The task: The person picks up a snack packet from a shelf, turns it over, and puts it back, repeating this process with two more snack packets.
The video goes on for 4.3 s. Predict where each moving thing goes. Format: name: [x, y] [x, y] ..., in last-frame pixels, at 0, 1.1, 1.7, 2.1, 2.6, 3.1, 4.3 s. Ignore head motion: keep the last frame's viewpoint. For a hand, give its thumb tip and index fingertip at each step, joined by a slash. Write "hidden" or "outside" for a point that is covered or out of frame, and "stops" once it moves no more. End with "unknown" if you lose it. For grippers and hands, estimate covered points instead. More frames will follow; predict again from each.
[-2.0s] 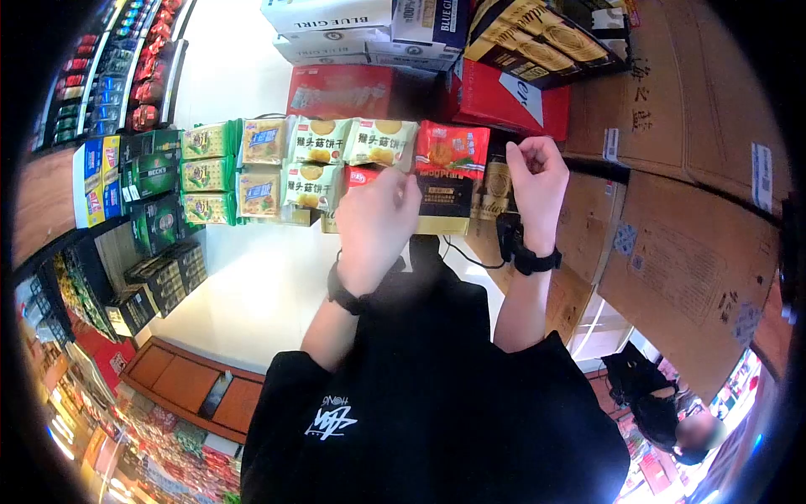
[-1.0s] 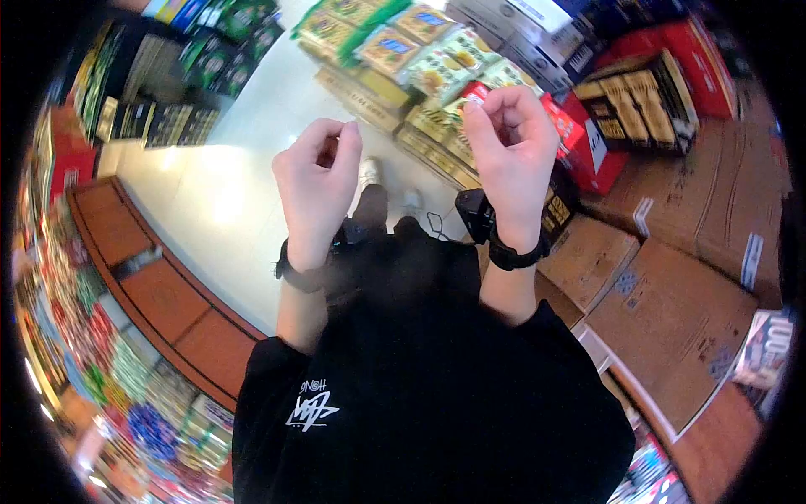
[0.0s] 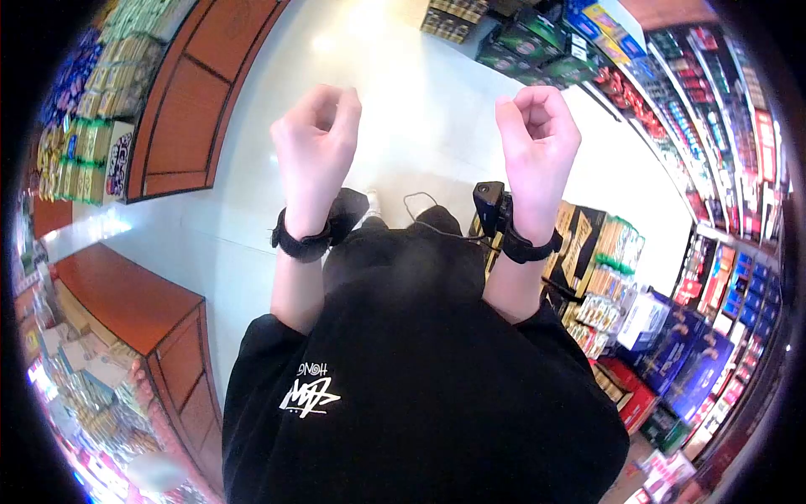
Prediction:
left hand: [350, 94]/[348, 112] outside unknown
right hand: [500, 100]/[511, 106] outside unknown

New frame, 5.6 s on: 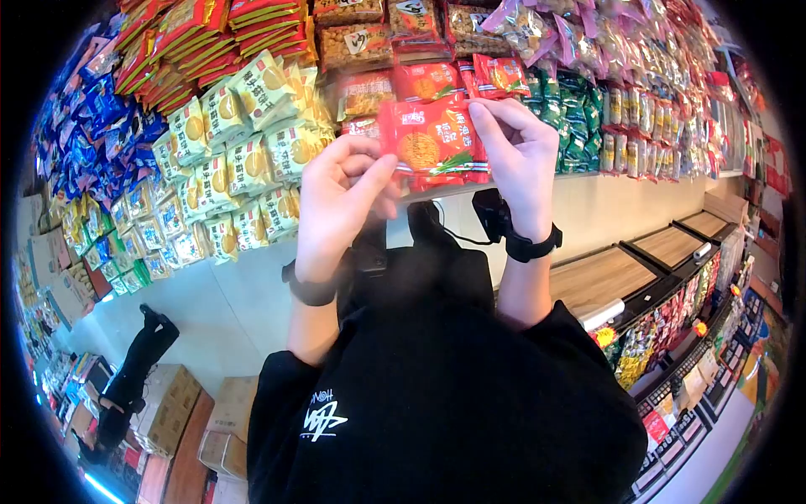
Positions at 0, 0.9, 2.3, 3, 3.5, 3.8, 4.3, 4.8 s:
red cracker packet: [432, 137] [473, 270] [392, 490] [364, 498] [328, 497] [302, 500] [292, 500] outside
left hand: [390, 158]/[386, 155] [435, 293]/[432, 280] [402, 497]/[404, 496] outside outside outside outside outside
right hand: [475, 108]/[472, 104] [531, 287]/[535, 281] outside outside outside outside outside outside

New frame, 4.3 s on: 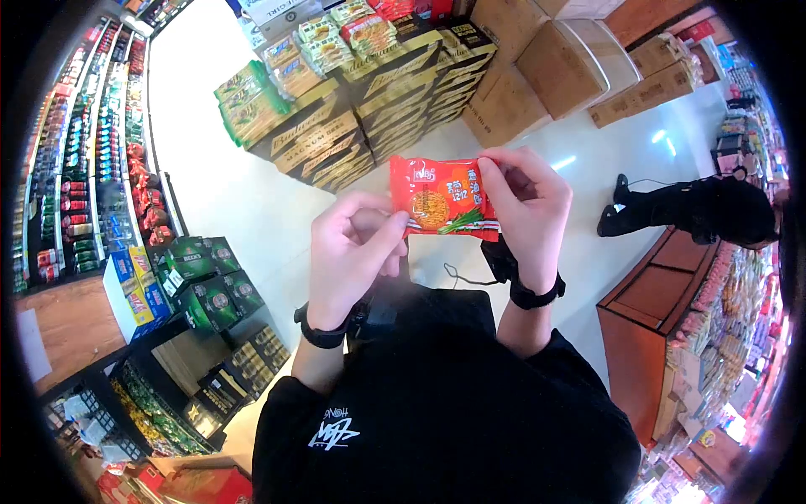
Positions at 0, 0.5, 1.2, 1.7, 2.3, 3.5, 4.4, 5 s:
red cracker packet: [442, 197] [420, 26] outside outside outside outside outside hidden
left hand: [401, 215]/[398, 210] [385, 26]/[381, 31] outside outside outside outside [330, 467]/[358, 477] outside
right hand: [486, 167]/[486, 160] outside outside outside outside outside [238, 361]/[239, 342] [259, 492]/[247, 483]

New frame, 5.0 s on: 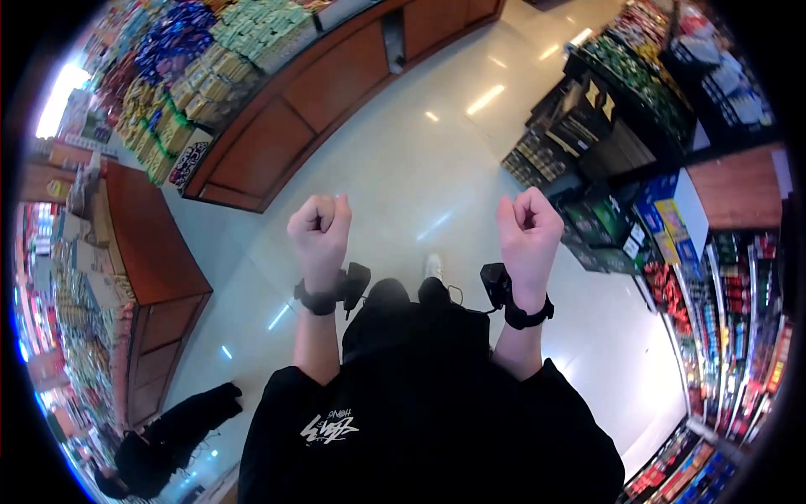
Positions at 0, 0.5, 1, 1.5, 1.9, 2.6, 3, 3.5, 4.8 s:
left hand: [342, 198]/[321, 227] [312, 118]/[297, 137] [283, 21]/[270, 31] outside outside outside outside outside outside
right hand: [504, 197]/[522, 224] [421, 63]/[441, 73] outside outside outside outside outside outside outside

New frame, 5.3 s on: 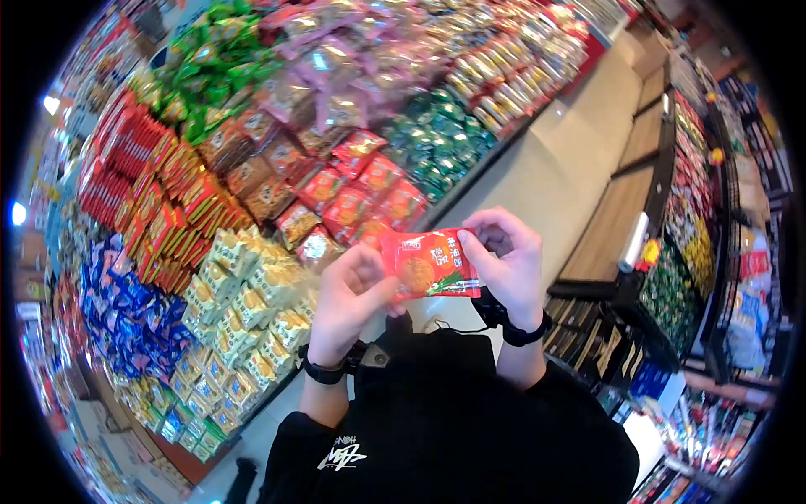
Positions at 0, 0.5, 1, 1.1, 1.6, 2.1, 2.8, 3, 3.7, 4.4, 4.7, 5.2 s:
red cracker packet: [431, 263] [563, 347] [578, 414] [573, 430] outside outside outside outside outside outside outside outside
left hand: [396, 280]/[384, 271] [550, 356]/[549, 344] [575, 412]/[578, 402] [574, 428]/[577, 418] outside outside outside outside outside outside outside outside
right hand: [463, 234]/[467, 227] [602, 339]/[606, 334] [606, 422]/[610, 419] [598, 439]/[602, 437] outside outside outside outside outside outside outside outside

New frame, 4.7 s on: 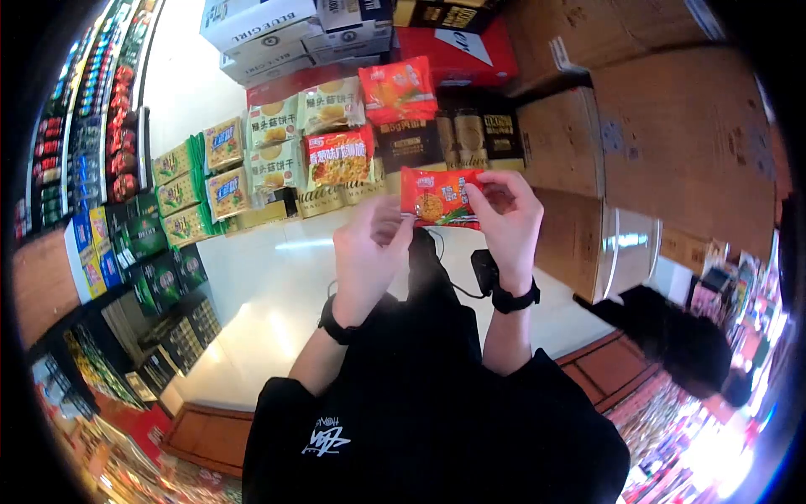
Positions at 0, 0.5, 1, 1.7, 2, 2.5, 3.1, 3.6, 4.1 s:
red cracker packet: [442, 197] [413, 148] [408, 143] [408, 145] [408, 145] [408, 145] hidden hidden hidden
left hand: [409, 222]/[398, 206] [417, 198]/[406, 175] [420, 209]/[394, 159] [396, 202]/[399, 200] [334, 248]/[337, 262] [235, 446]/[247, 446] outside outside outside
right hand: [471, 191]/[480, 181] [434, 143]/[439, 135] [427, 140]/[434, 132] [458, 137]/[471, 148] [478, 144]/[498, 161] [231, 379]/[250, 384] [215, 491]/[220, 494] outside/[211, 503] outside

